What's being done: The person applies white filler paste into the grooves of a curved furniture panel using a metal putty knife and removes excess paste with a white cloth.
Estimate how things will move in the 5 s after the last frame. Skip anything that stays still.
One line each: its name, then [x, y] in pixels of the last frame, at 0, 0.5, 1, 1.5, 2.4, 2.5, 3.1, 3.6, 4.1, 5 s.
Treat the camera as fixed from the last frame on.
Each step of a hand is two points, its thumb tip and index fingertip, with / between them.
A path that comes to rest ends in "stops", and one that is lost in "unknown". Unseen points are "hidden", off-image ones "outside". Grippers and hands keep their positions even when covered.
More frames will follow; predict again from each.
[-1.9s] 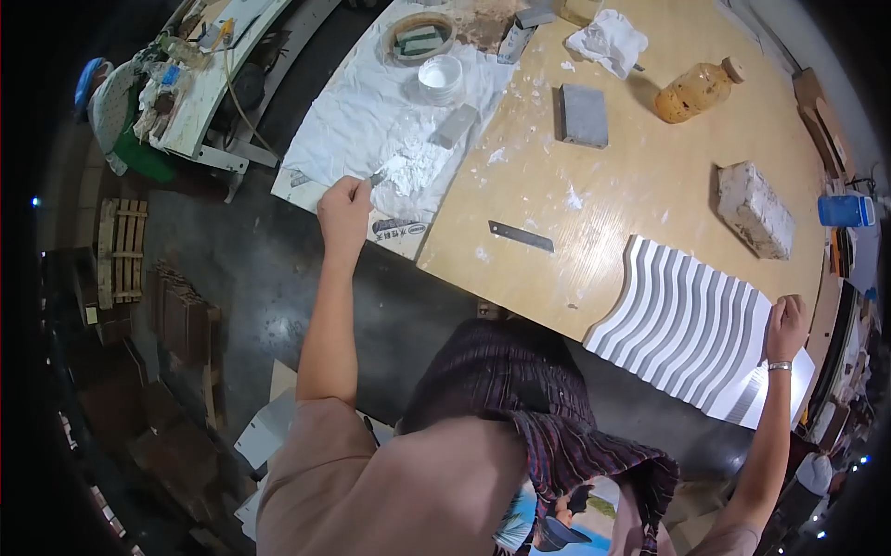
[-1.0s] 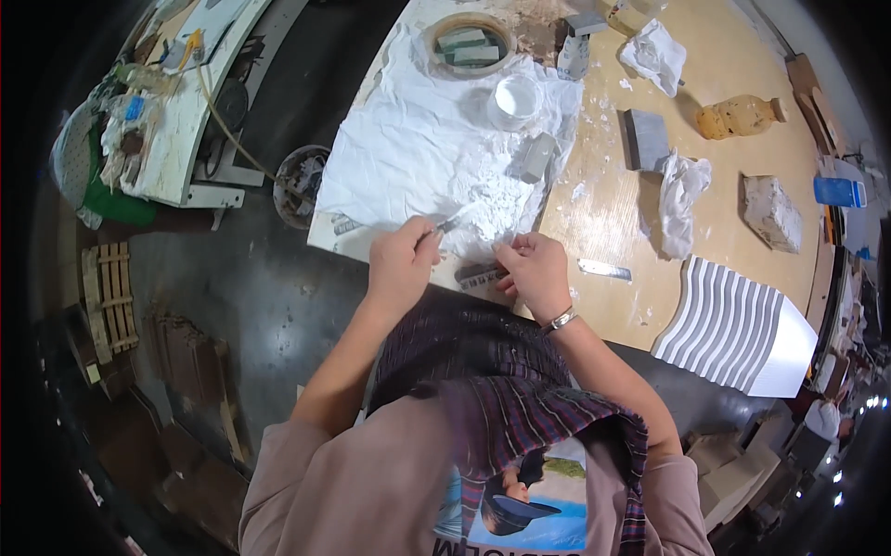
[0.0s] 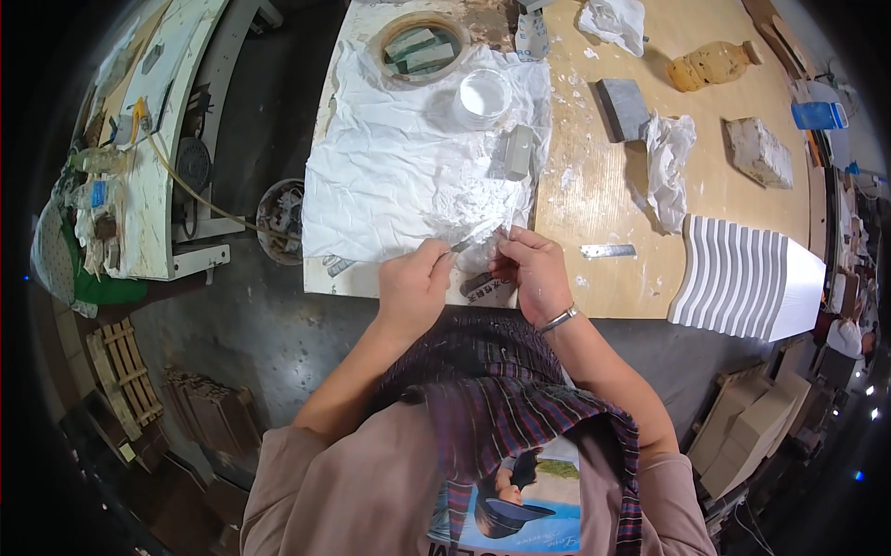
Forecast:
metal putty knife: [462, 245] [459, 240] [449, 230] [452, 232] [471, 221] [464, 220] [453, 218] [456, 215] [468, 228] [468, 251]
left hand: [451, 257]/[447, 255] [447, 248]/[442, 249] [439, 240]/[434, 241] [445, 240]/[439, 242] [460, 229]/[453, 234] [458, 227]/[451, 230] [449, 227]/[442, 234] [446, 229]/[443, 232] [452, 237]/[459, 229] [454, 261]/[458, 257]
right hand: [501, 242]/[492, 238] [504, 247]/[496, 243] [506, 240]/[500, 234] [510, 241]/[510, 245] [504, 246]/[501, 253] [506, 245]/[501, 250] [513, 234]/[513, 247] [509, 234]/[512, 243] [499, 240]/[491, 243] [499, 236]/[488, 246]

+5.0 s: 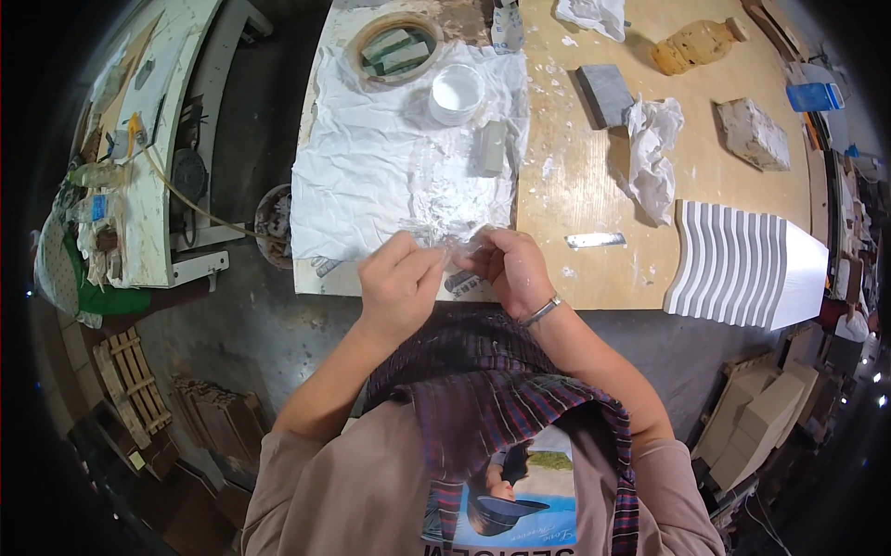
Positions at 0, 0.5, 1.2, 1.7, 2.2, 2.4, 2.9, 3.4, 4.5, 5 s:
metal putty knife: [448, 246] [442, 241] [421, 225] [422, 252] [424, 242] [412, 229] [406, 208] [414, 199] [417, 219] [431, 226]
left hand: [435, 257]/[438, 253] [425, 254]/[423, 249] [415, 238]/[412, 237] [406, 262]/[401, 262] [406, 247]/[401, 248] [399, 237]/[395, 238] [399, 215]/[394, 216] [412, 210]/[411, 213] [408, 219]/[410, 224] [423, 233]/[421, 228]
right hand: [483, 230]/[471, 240] [487, 225]/[466, 229] [473, 234]/[458, 240] [462, 256]/[472, 251] [466, 258]/[478, 253] [468, 263]/[479, 254] [463, 268]/[458, 244] [472, 238]/[457, 239] [471, 233]/[460, 228] [472, 248]/[459, 238]

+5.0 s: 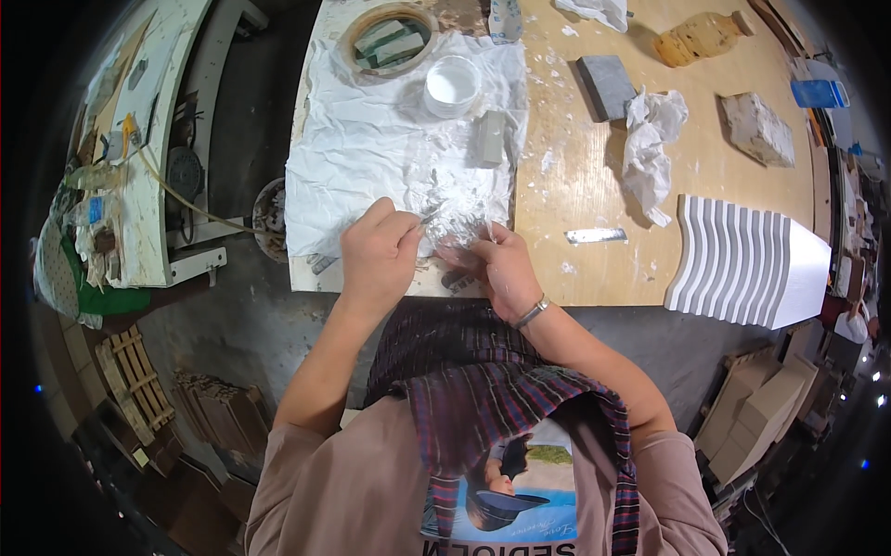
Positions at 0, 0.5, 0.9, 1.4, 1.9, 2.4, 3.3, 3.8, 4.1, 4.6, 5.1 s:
metal putty knife: [427, 221] [429, 218] [427, 216] [432, 218] [425, 213] [427, 220] [420, 212] [410, 225] [406, 214] [416, 213] [428, 217]
left hand: [420, 229]/[417, 223] [420, 229]/[415, 225] [415, 225]/[411, 224] [416, 228]/[411, 227] [412, 225]/[406, 226] [417, 228]/[411, 230] [413, 224]/[411, 226] [401, 235]/[398, 235] [398, 222]/[396, 224] [406, 224]/[399, 223] [421, 225]/[414, 226]

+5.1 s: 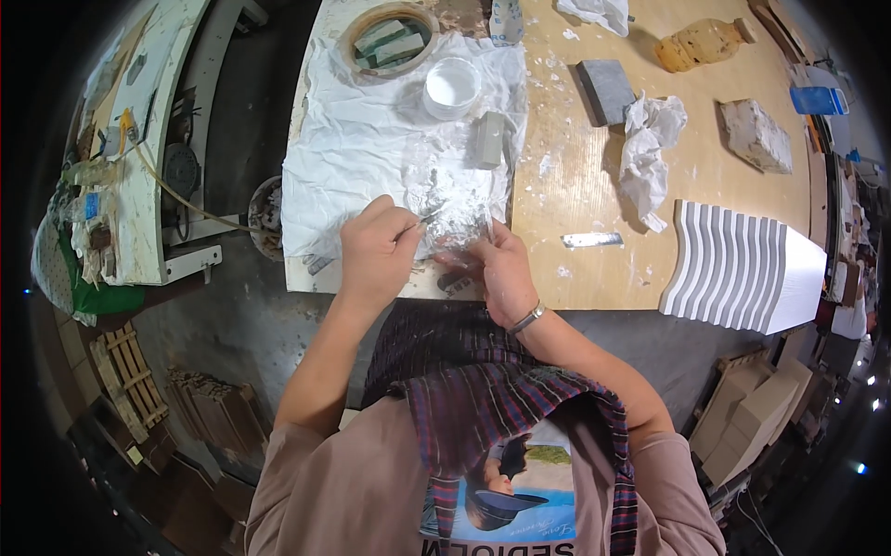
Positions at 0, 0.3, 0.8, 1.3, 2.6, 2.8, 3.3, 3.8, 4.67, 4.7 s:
metal putty knife: [425, 220] [429, 214] [428, 214] [432, 212] [420, 224] [419, 217] [429, 223] [415, 219] [569, 233] [580, 237]
clear plastic sheet with white filler paste: [452, 206] [454, 207] [453, 207] [452, 206] [448, 207] [448, 207] [447, 206] [446, 208] [474, 207] [474, 207]
left hand: [417, 228]/[411, 229] [421, 222]/[417, 221] [417, 223]/[418, 221] [413, 220]/[415, 222] [409, 232]/[405, 232] [409, 228]/[403, 232] [418, 233]/[412, 234] [407, 230]/[404, 230] [552, 253]/[532, 257] [564, 259]/[542, 263]
right hand: [469, 242]/[456, 223] [471, 243]/[457, 224] [470, 243]/[456, 224] [469, 245]/[453, 228] [469, 243]/[452, 229] [469, 245]/[452, 230] [468, 245]/[450, 232] [465, 243]/[450, 230] [717, 208]/[684, 196] [710, 208]/[684, 201]

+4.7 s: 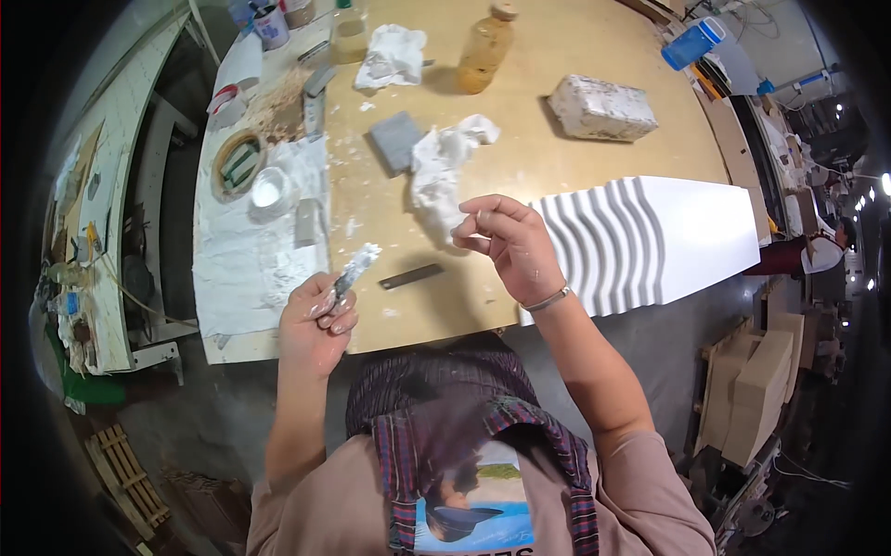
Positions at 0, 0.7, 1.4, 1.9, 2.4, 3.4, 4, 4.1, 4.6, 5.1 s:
metal putty knife: [348, 277] [555, 240] [585, 220] [593, 220] [619, 239] [626, 227] [641, 226] [638, 219] [641, 234] [638, 236]
left hand: [333, 297]/[322, 306] [538, 258]/[549, 249] [576, 229]/[577, 210] [582, 234]/[587, 212] [607, 254]/[611, 235] [612, 242]/[620, 222] [624, 237]/[636, 218] [625, 236]/[635, 215] [628, 249]/[637, 231] [622, 251]/[631, 231]
right hand: [487, 201]/[462, 207] [665, 139]/[662, 149] [653, 151]/[647, 156] [647, 157]/[647, 170] stops

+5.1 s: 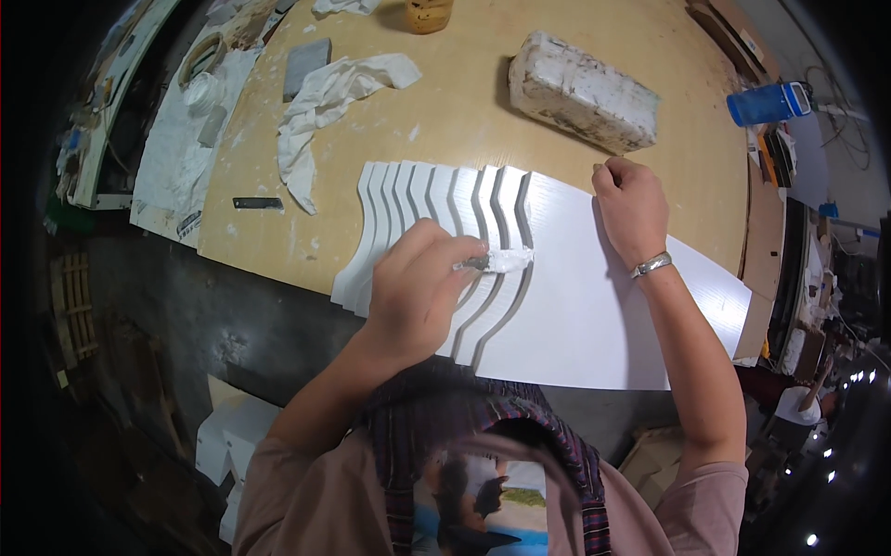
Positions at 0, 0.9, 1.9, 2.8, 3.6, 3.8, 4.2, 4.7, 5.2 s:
metal putty knife: [493, 261] [498, 270] [488, 270] [487, 278] [479, 300] [480, 292] [480, 295] [481, 289] [484, 285]
left hand: [461, 271]/[478, 248] [462, 271]/[481, 251] [460, 278]/[475, 259] [454, 285]/[473, 268] [450, 295]/[466, 279] [452, 290]/[467, 277] [452, 290]/[467, 277] [451, 285]/[469, 272] [458, 285]/[478, 271]

